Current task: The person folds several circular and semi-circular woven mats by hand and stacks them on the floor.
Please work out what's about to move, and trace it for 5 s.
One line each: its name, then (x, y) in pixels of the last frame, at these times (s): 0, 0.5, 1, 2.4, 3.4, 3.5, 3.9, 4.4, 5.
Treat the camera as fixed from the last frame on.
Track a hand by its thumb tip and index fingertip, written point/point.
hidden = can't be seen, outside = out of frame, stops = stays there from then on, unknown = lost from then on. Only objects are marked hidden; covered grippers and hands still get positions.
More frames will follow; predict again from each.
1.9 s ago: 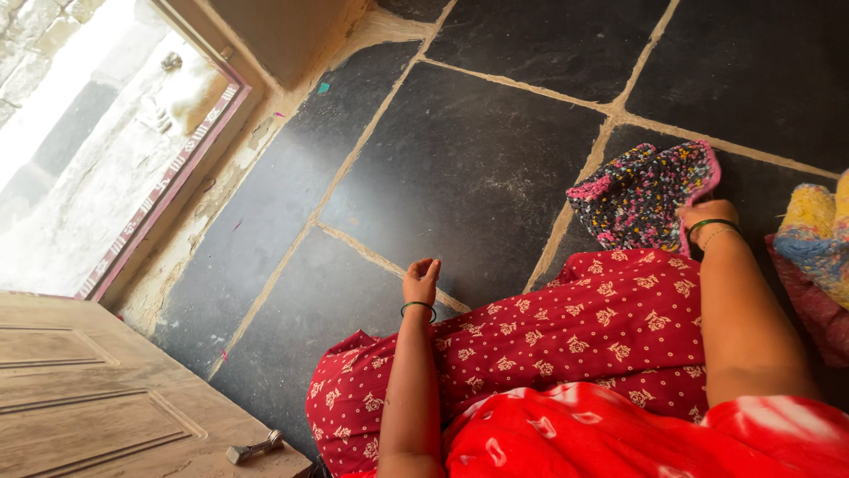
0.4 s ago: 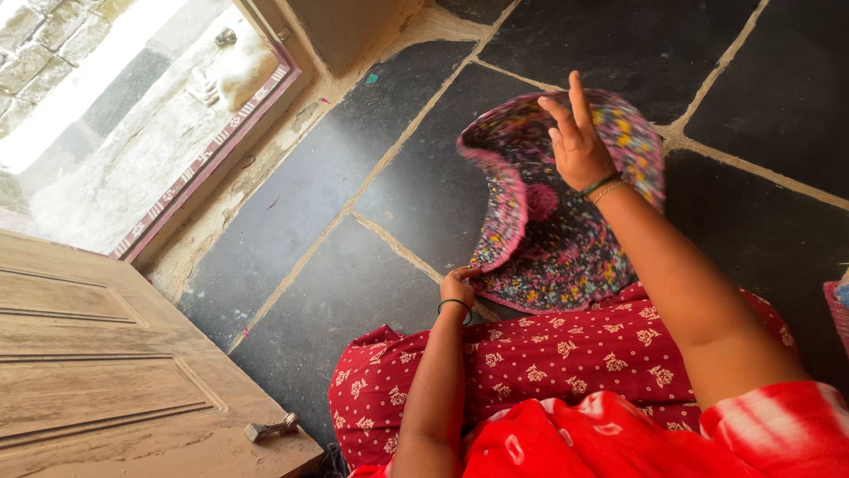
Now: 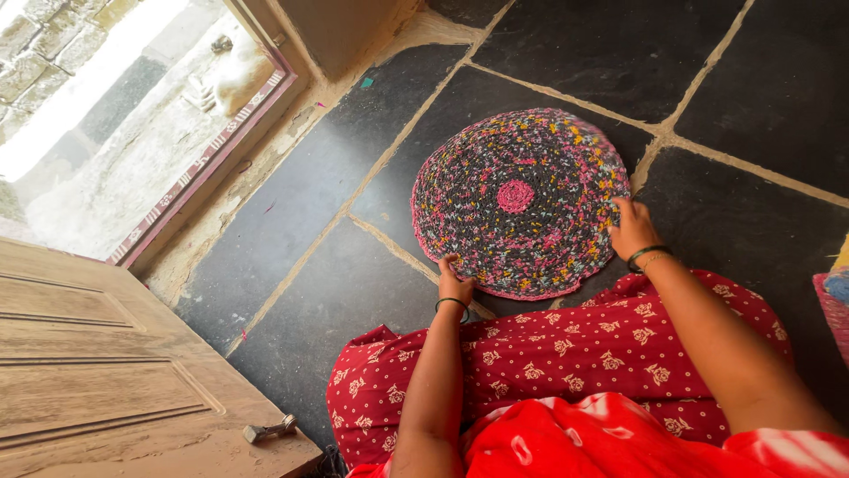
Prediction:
dark multicolored round woven mat with pink edge: (519, 203) (526, 212) (527, 214) (499, 239) (556, 229) (541, 225) (539, 236) (543, 241) (561, 236)
left hand: (472, 279)/(453, 258) (473, 272)/(474, 268) (480, 279)/(478, 284) (423, 217)/(366, 206) (405, 161)/(397, 152) (420, 168)/(416, 164) (462, 255)/(462, 256) (474, 288)/(457, 270) (486, 275)/(480, 273)
right hand: (607, 227)/(613, 195) (607, 217)/(617, 206) (596, 227)/(608, 226) (549, 183)/(522, 178) (641, 95)/(637, 86) (620, 113)/(613, 110) (617, 210)/(611, 207) (617, 240)/(628, 232) (631, 199)/(645, 191)

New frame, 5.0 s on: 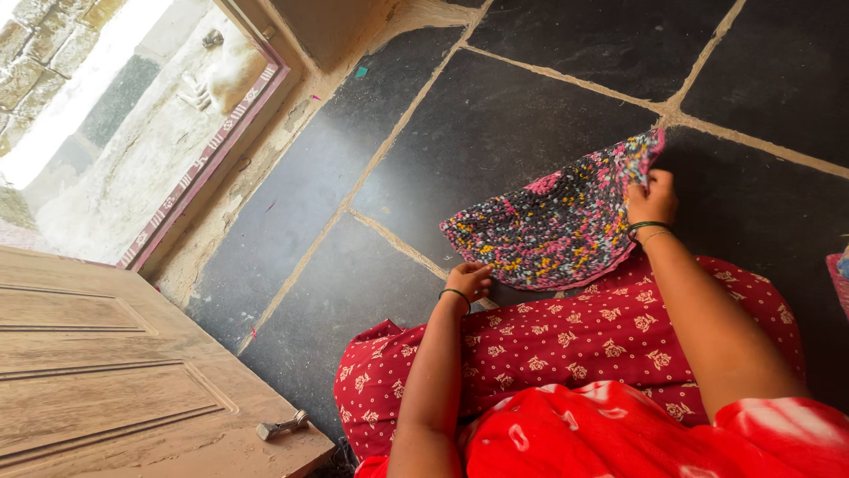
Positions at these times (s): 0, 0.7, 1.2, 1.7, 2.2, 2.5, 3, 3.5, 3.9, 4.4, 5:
dark multicolored round woven mat with pink edge: (557, 222) (506, 244) (511, 245) (573, 207) (790, 173) (750, 183) stops
yellow round woven mat with blue center: (844, 263) (844, 263) (844, 263) (844, 263) (844, 263) outside (846, 150) (536, 233) (531, 249) (505, 204) (522, 217)
left hand: (488, 266)/(483, 265) (468, 249)/(465, 253) (472, 250)/(460, 250) (464, 250)/(457, 253) (466, 254)/(460, 255) (466, 254)/(463, 255) (468, 253)/(466, 254) (482, 255)/(488, 254) (488, 267)/(488, 266) (510, 274)/(523, 255) (533, 290)/(530, 267)
right hand: (627, 182)/(641, 172) (541, 233)/(548, 218) (542, 233)/(562, 213) (592, 198)/(605, 168) (744, 227)/(717, 194) (848, 239)/outside outside (578, 227)/(588, 204) (574, 229)/(583, 230) (596, 208)/(598, 204) (617, 208)/(615, 186)

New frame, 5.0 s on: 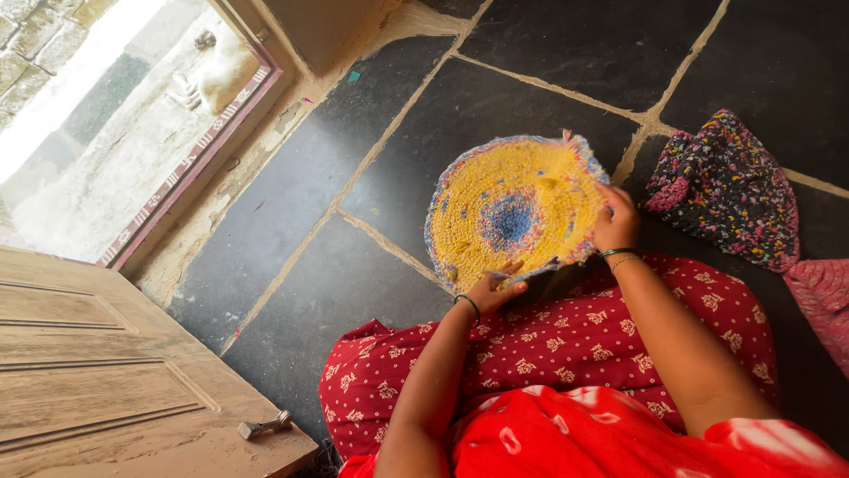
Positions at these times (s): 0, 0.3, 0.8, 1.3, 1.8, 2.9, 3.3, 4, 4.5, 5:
yellow round woven mat with blue center: (512, 215) (524, 217) (514, 207) (517, 210) (486, 229) (518, 211) (522, 212) (518, 222) (526, 229) (510, 236)
left hand: (522, 288)/(520, 265) (518, 280)/(495, 262) (494, 263)/(462, 243) (502, 265)/(474, 251) (434, 228)/(375, 202) (369, 187)/(362, 174) (437, 191)/(433, 191) (460, 252)/(436, 250) (470, 252)/(465, 245) (518, 270)/(508, 227)
right hand: (606, 208)/(604, 185) (609, 220)/(627, 198) (606, 224)/(626, 210) (600, 224)/(611, 227) (518, 189)/(503, 175) (639, 119)/(633, 101) (597, 151)/(594, 144) (582, 222)/(594, 214) (577, 216)/(586, 199) (525, 262)/(527, 232)

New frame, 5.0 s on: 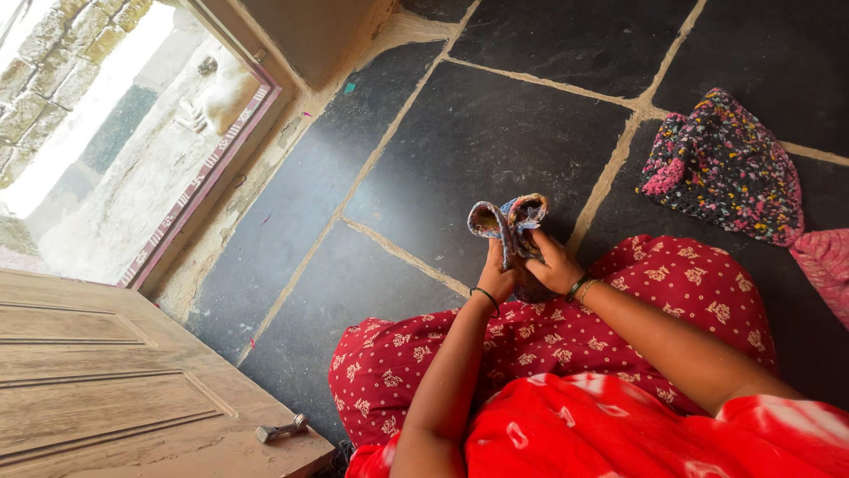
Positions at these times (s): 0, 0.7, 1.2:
yellow round woven mat with blue center: (511, 232) (780, 132) (760, 146)
left hand: (521, 265)/(508, 223) (505, 259)/(484, 238) (499, 255)/(482, 241)
right hand: (527, 258)/(527, 227) (727, 186)/(749, 164) (845, 245)/outside

